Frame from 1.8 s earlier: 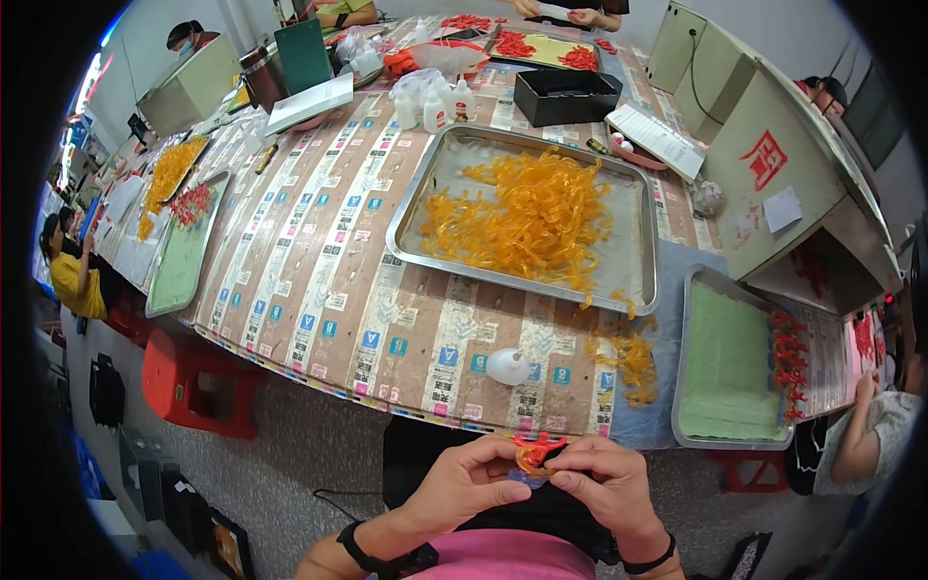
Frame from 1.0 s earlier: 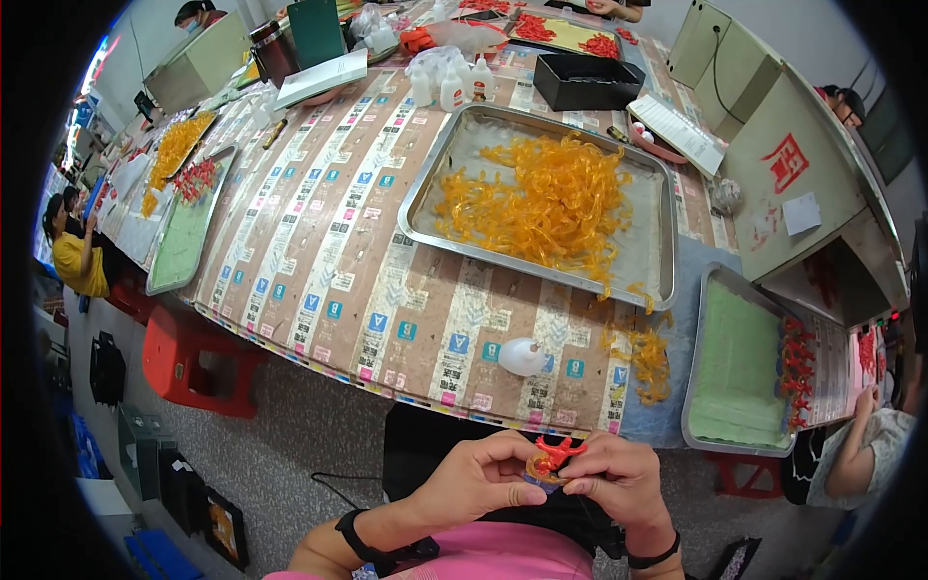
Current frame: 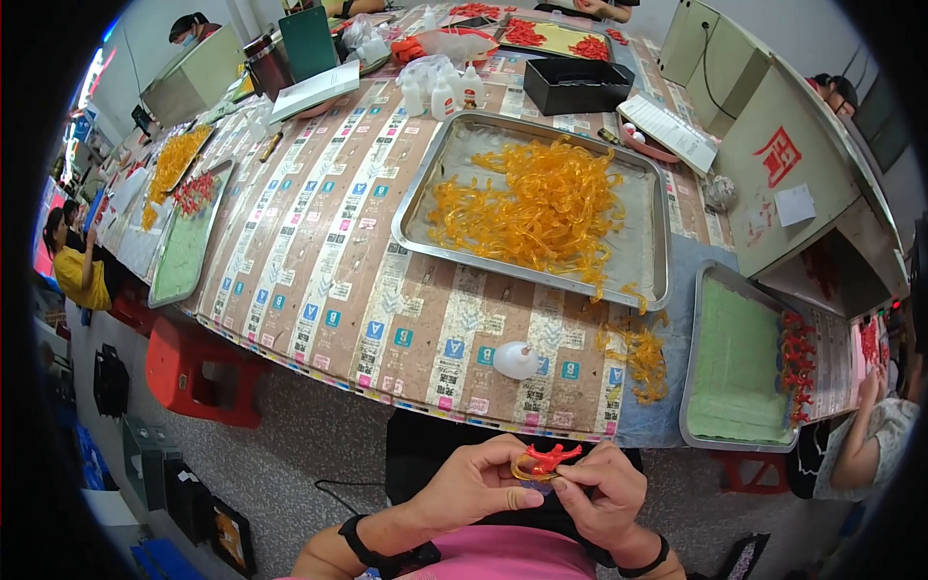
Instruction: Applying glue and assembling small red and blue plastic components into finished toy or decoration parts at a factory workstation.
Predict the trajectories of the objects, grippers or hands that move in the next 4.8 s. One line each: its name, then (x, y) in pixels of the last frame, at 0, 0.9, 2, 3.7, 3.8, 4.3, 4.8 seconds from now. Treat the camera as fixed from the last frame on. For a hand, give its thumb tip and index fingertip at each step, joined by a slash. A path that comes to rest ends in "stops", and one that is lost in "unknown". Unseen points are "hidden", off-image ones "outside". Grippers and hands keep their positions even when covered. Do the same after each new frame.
red figurine with blue base and orange ribbon piece: (541, 464) (540, 455) (558, 449) (552, 459) (554, 458) (550, 459) (544, 462)
left hand: (537, 500)/(549, 465) (538, 471)/(547, 454) (547, 472)/(544, 459) unknown
right hand: (551, 481)/(561, 470) (554, 483)/(555, 465) (557, 469)/(572, 471) (548, 492)/(544, 449) stops

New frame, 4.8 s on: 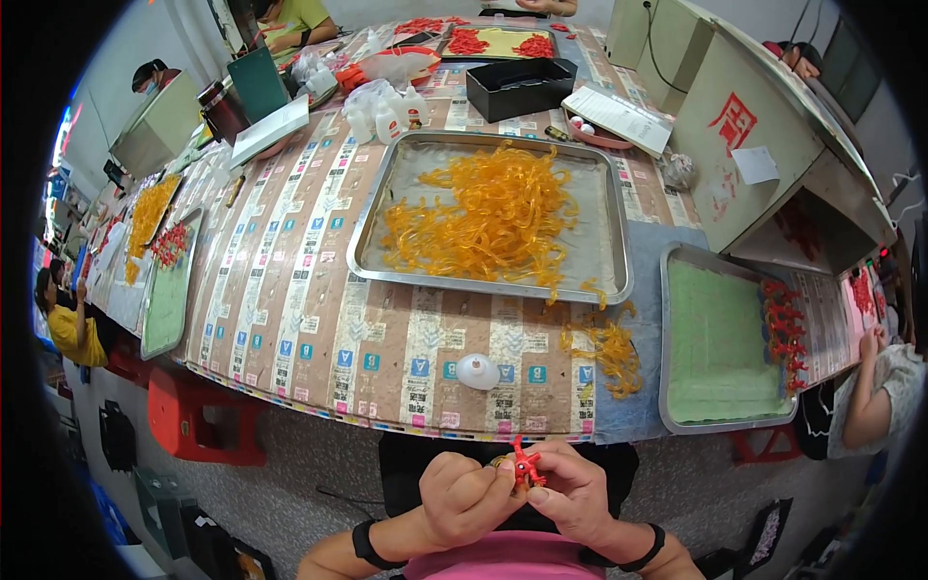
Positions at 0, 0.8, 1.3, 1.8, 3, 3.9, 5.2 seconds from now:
red figurine with blue base and orange ribbon piece: (522, 468) (518, 469) (510, 470) (519, 458) (529, 448) (521, 458) (542, 452)
left hand: (520, 486)/(516, 471) (519, 486)/(510, 473) (516, 483)/(503, 471) (513, 477)/(521, 455) (509, 451)/(537, 444) (520, 481)/(529, 454) (528, 486)/(530, 469)
right hand: (524, 494)/(521, 457) (521, 494)/(517, 459) (515, 499)/(513, 457) (538, 482)/(536, 464) (552, 472)/(549, 461) (541, 480)/(541, 463) (554, 475)/(552, 467)

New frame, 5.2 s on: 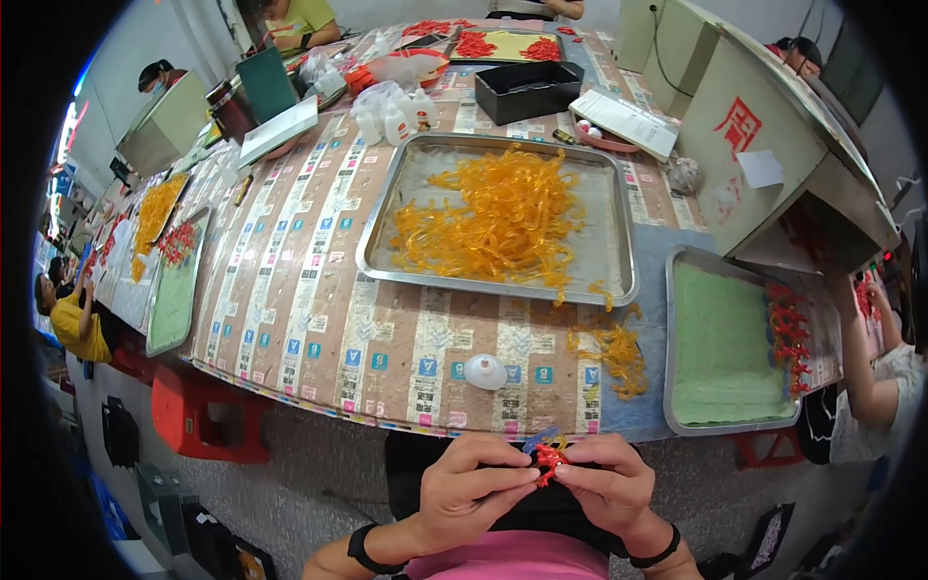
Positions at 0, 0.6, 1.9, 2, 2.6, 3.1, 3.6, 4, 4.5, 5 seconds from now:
red figurine with blue base and orange ribbon piece: (547, 455) (784, 390) hidden hidden hidden hidden hidden hidden hidden hidden
metal tray with stained beige liner: hidden (821, 116) (821, 116) (821, 116) (819, 111) (873, 427) outside outside hidden (876, 454)
left hand: (533, 489)/(535, 472) (490, 481)/(497, 473) (378, 366)/(376, 357) (377, 369)/(375, 359) (372, 379)/(375, 368) (472, 395)/(476, 381) (706, 474)/(702, 464) (776, 470)/(771, 469) (833, 457)/(828, 460) (833, 499)/(826, 500)
right hand: (558, 478)/(557, 470) (785, 397)/(792, 387) (744, 437)/(747, 419) (788, 399)/(789, 380) (862, 186)/(854, 190) unknown

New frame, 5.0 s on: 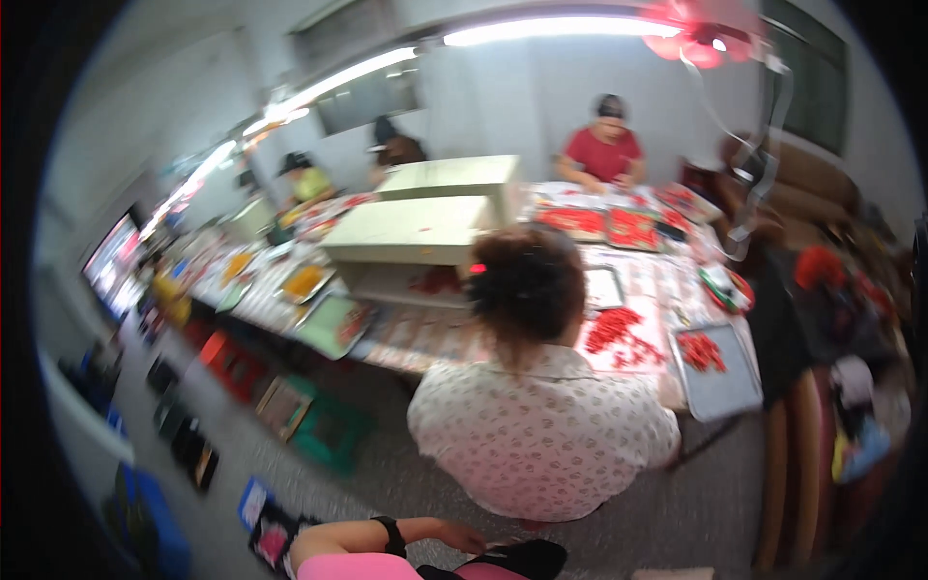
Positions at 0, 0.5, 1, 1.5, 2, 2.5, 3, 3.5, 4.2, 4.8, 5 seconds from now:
metal tray with stained beige liner: (673, 574) (814, 442) (840, 382) (839, 333) (839, 295) (821, 254) (799, 234) (744, 200) (708, 196) (713, 202) (717, 202)
left hand: (475, 552)/(478, 552) (690, 551)/(689, 542) (825, 431)/(821, 431) (836, 360)/(830, 365) (816, 327)/(816, 330) (802, 283)/(800, 284) (782, 254)/(778, 255) (744, 231)/(733, 233) (728, 220)/(720, 224) (742, 223)/(735, 235) (749, 223)/(745, 230)
right hand: outside (817, 512)/(811, 511) (866, 424)/(860, 423) (867, 377)/(862, 373) (856, 326)/(852, 328) (839, 275)/(833, 277) (819, 254)/(812, 260) (768, 209)/(766, 217) (706, 180)/(707, 185) (686, 182)/(685, 185) (679, 184)/(677, 185)

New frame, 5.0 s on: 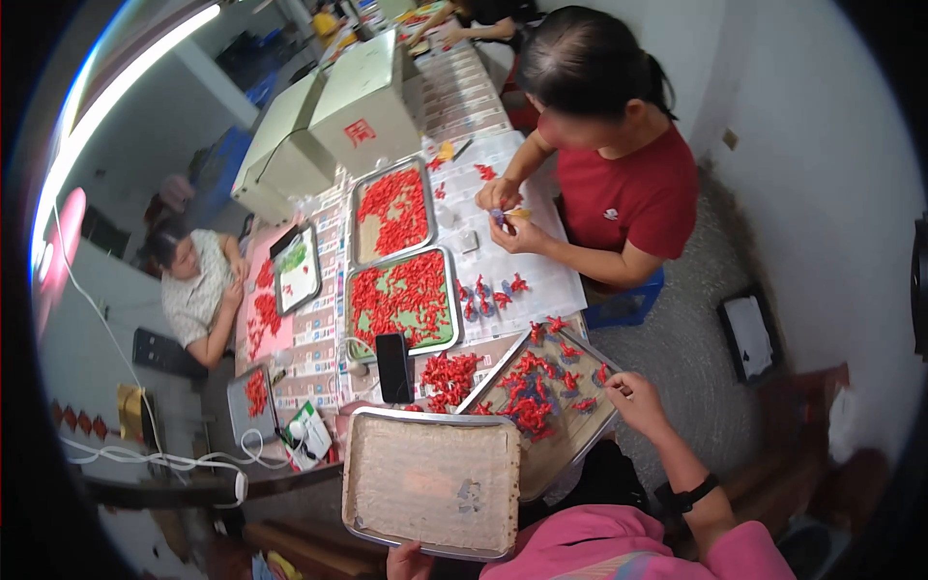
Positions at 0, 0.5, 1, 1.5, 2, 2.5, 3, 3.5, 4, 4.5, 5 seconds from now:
metal tray with stained beige liner: (432, 481) (497, 535) (536, 544) (545, 536) (546, 529) (545, 522) (548, 522) (543, 527) (547, 522) (543, 530) (543, 537)
metal tray with wrinkled tan liner: (548, 399) (536, 400) (537, 407) (531, 412) stops
bunch of red figurines with blue bases: hidden hidden hidden hidden hidden hidden (511, 457) (489, 568) (490, 576) outside outside
red figurine with blue base: hidden (511, 452) (511, 452) (511, 452) (511, 452) (511, 452) (511, 452) (511, 452) (511, 452) (511, 452) (516, 515)
left hand: (419, 544)/(416, 531) outside outside outside/(546, 578) (573, 579)/(550, 572) (572, 573)/(550, 564) (573, 573)/(551, 563) (572, 572)/(550, 562) (574, 572)/(552, 562) (572, 579)/(550, 570) outside/(553, 575)
right hand: (611, 390)/(612, 387) (622, 378)/(619, 373) (598, 428)/(589, 417) (521, 412)/(503, 387) (539, 390)/(526, 385) (544, 376)/(537, 371) (552, 383)/(544, 378) (565, 493)/(551, 487) (576, 515)/(536, 509) (539, 478)/(519, 471) (538, 496)/(520, 495)

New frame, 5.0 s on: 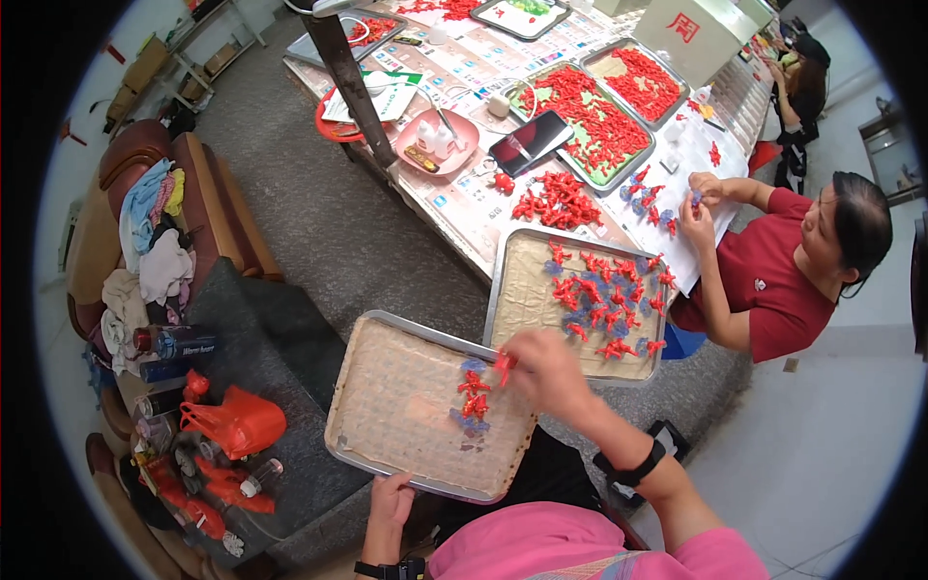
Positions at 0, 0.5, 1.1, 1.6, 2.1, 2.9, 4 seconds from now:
red figurine with blue base: (505, 365) (484, 417) (484, 417) (484, 417) (484, 417) hidden hidden
small bunch of red figurines with blue bases: (567, 294) (570, 288) (558, 353) (469, 439) stops
small cluster of red figurines with blue bases: hidden hidden (567, 295) (567, 295) (560, 293) (454, 416) (441, 422)
red figurine with blue base: (557, 257) (557, 257) (557, 257) (557, 257) (557, 257) (557, 257) (542, 277)
right hand: (519, 371)/(511, 353) (561, 338)/(555, 311) (561, 365)/(555, 345) (534, 379)/(530, 360) (557, 305)/(559, 279) (486, 422)/(474, 398) (540, 294)/(541, 269)

